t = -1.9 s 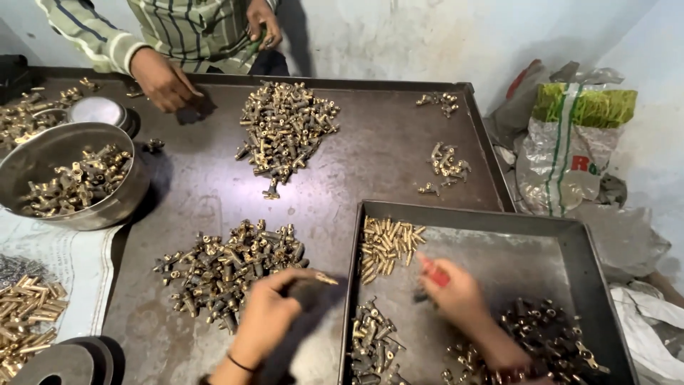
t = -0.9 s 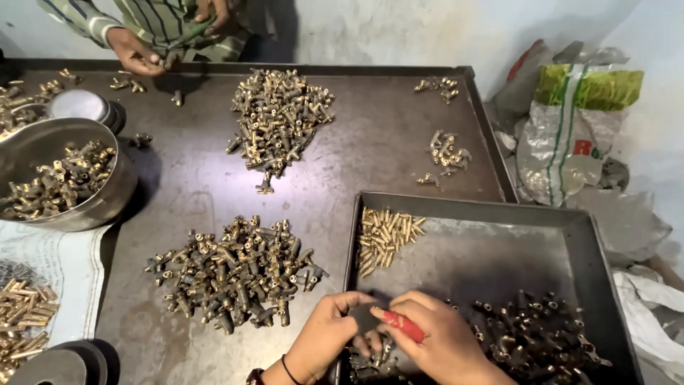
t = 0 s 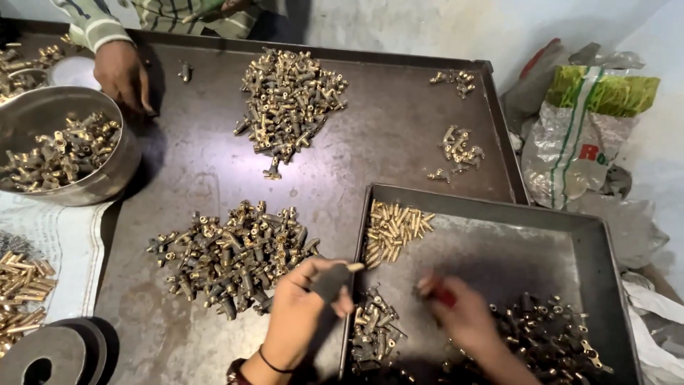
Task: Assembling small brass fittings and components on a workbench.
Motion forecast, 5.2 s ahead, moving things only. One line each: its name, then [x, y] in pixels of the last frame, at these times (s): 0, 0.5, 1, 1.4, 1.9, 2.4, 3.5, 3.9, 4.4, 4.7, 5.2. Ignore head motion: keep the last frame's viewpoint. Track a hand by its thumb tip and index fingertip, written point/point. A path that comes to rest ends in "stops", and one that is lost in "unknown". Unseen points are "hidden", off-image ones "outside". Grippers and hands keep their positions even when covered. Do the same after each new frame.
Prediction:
red cloth-wrapped hand tool: [440, 295] [431, 308] [460, 319] [448, 291] [375, 269] [399, 305] [441, 321] [440, 330] [419, 317] [397, 275] [394, 282]
small brass pin: [355, 267] [378, 300] [367, 291] [359, 284] hidden hidden hidden hidden hidden hidden hidden
small brass pin: hidden hidden hidden hidden hidden hidden hidden hidden [404, 305] [334, 271] [357, 283]
left hand: [338, 279]/[348, 272] [356, 318]/[368, 296] [417, 346]/[427, 316] [343, 313]/[352, 284] [280, 281]/[281, 258] [368, 321]/[370, 302] [401, 318]/[405, 322] [394, 320]/[399, 326] [389, 314]/[390, 307] [322, 293]/[328, 271] [342, 306]/[350, 283]
right hand: [429, 301]/[425, 284] [416, 307]/[415, 292] [435, 323]/[435, 312] [431, 303]/[429, 294] [381, 274]/[381, 267] [384, 312]/[388, 295] [418, 323]/[420, 305] [412, 325]/[416, 313] [422, 294]/[417, 290] [393, 284]/[387, 273] [383, 285]/[384, 273]

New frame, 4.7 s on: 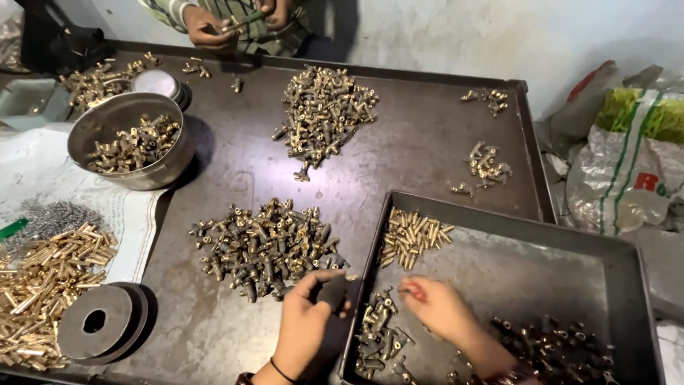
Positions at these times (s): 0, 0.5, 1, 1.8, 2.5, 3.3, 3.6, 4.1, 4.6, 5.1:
red cloth-wrapped hand tool: [416, 292] [411, 297] [430, 330] [387, 265] [476, 379] [435, 341] [426, 335] [428, 332] [431, 349] [429, 308]
small brass pin: [351, 277] [372, 292] hidden hidden hidden hidden hidden hidden hidden hidden
small brass pin: hidden hidden hidden hidden [402, 308] [367, 283] [386, 311] [391, 317] [406, 328] [395, 315]
left hand: [337, 296]/[345, 276] [355, 312]/[366, 291] [383, 323]/[391, 295] [355, 269]/[366, 248] [388, 312]/[398, 311] [351, 298]/[362, 286] [368, 325]/[381, 307] [374, 332]/[385, 317] [382, 340]/[393, 322] [378, 327]/[387, 310]
right hand: [411, 301]/[406, 289] [399, 299]/[402, 287] [405, 331]/[409, 314] [391, 269]/[395, 265] [461, 363]/[465, 349] [425, 340]/[430, 333] [412, 348]/[422, 343] [422, 346]/[422, 323] [424, 322]/[421, 328] [417, 312]/[426, 300]

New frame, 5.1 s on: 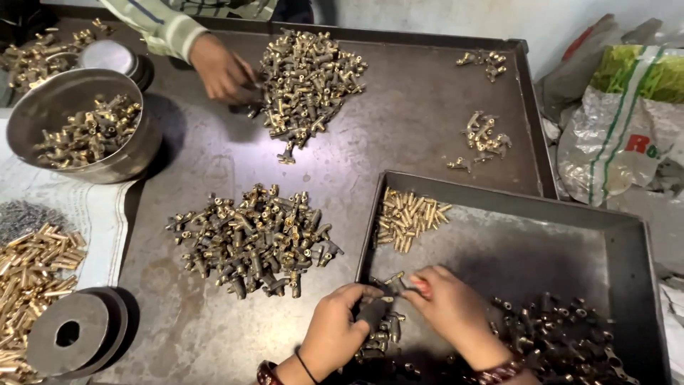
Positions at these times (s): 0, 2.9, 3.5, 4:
red cloth-wrapped hand tool: [421, 287] [490, 333] [468, 359] [473, 307]
small brass pin: hidden [461, 289] [419, 268] [379, 248]
left hand: [370, 313]/[378, 295] [437, 291]/[447, 282] [434, 329]/[436, 335] [362, 268]/[374, 258]
right hand: [409, 292]/[418, 279] [478, 336]/[484, 309] [454, 339]/[454, 315] [461, 303]/[458, 296]

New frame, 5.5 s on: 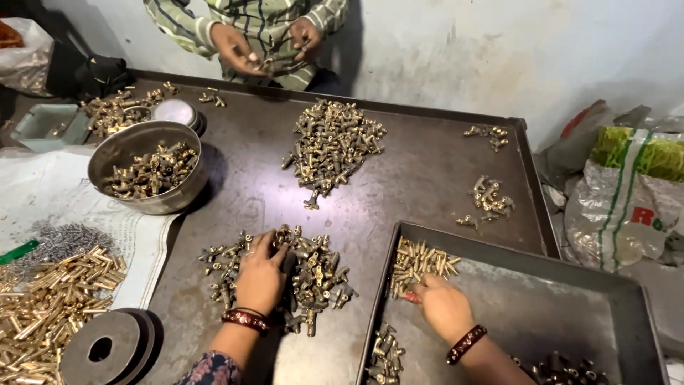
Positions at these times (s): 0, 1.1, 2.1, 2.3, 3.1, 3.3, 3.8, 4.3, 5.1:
red cloth-wrapped hand tool: [413, 297] [443, 331] [450, 367] [427, 369] [420, 299] [425, 346] outside [389, 337] outside
small brass pin: hidden [405, 325] [399, 351] [395, 337] hidden hidden hidden hidden hidden
left hand: [284, 272]/[289, 239] [381, 334]/[389, 327] [383, 355]/[393, 346] [382, 352]/[390, 328] [361, 311]/[371, 285] [375, 327]/[385, 304] [382, 358]/[386, 364] [340, 320]/[352, 298] [374, 359]/[386, 338]
right hand: [421, 301]/[415, 290] [429, 320]/[425, 317] [438, 353]/[428, 345] [416, 359]/[411, 349] [419, 302]/[424, 295] [412, 340]/[415, 327] [399, 365]/[405, 348] [389, 333]/[391, 325] outside/[395, 361]

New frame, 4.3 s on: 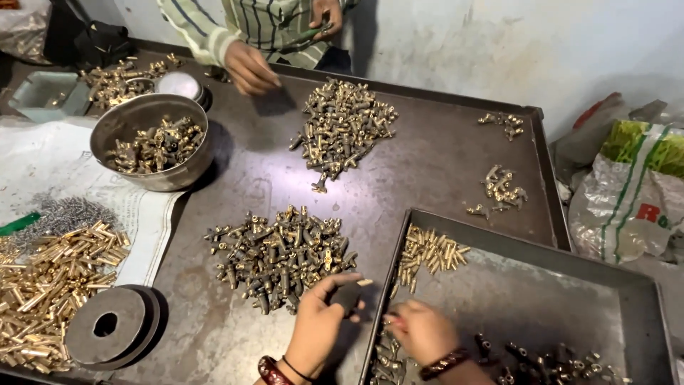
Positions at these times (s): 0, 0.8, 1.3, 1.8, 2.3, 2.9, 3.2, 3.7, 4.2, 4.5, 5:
red cloth-wrapped hand tool: [395, 322] [432, 380] [425, 283] [428, 341] [429, 361] [438, 339] [416, 345] [452, 335] [446, 343] [431, 345] [424, 356]
small brass pin: hidden hidden hidden [408, 313] [409, 322] [409, 335] [401, 327] [406, 330] [411, 330] [402, 329] hidden
dark T-shaped brass fitting: hidden hidden hidden hidden hidden hidden hidden [427, 312] [423, 315] [425, 342] hidden
left hand: [349, 304]/[362, 282] [383, 343]/[396, 323] [285, 271]/[293, 243] [391, 325]/[399, 308] [394, 353]/[397, 346] [392, 341]/[400, 335] [385, 331]/[394, 326] [393, 348]/[395, 330] [391, 349]/[394, 333] [384, 344]/[394, 323] [388, 346]/[385, 349]
right hand: [395, 319]/[397, 311] [418, 375]/[405, 346] [416, 288]/[430, 284] [432, 320]/[428, 312] [417, 357]/[417, 338] [429, 325]/[426, 326] [410, 355]/[420, 338] [439, 312]/[437, 314] [430, 317]/[432, 323] [425, 329]/[432, 328] [407, 350]/[407, 339]

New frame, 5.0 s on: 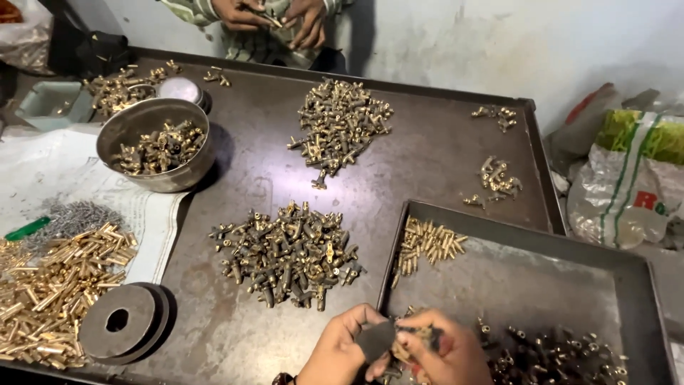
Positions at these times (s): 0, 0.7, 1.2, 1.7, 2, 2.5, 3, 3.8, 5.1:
red cloth-wrapped hand tool: [425, 342] [436, 339] [445, 331] [448, 321] [441, 328] [426, 342] [409, 303] [449, 338] [446, 336]
small brass pin: hidden hidden [400, 319] [386, 303] [383, 309] [413, 330] hidden hidden hidden
small brass pin: hidden hidden hidden hidden hidden hidden hidden [404, 330] [390, 319]
left hand: [389, 332]/[386, 336] [397, 337]/[398, 327] [379, 312]/[393, 318] [372, 313]/[383, 297] [368, 321]/[377, 308] [390, 361]/[407, 328] [308, 283]/[323, 252] [392, 328]/[401, 327] [378, 318]/[385, 312]
right hand: [408, 337]/[408, 327] [417, 326]/[416, 326] [432, 316]/[427, 321] [437, 321]/[435, 313] [415, 326]/[411, 311] [415, 350]/[412, 327] [401, 311]/[392, 294] [425, 333]/[433, 310] [420, 338]/[420, 324]

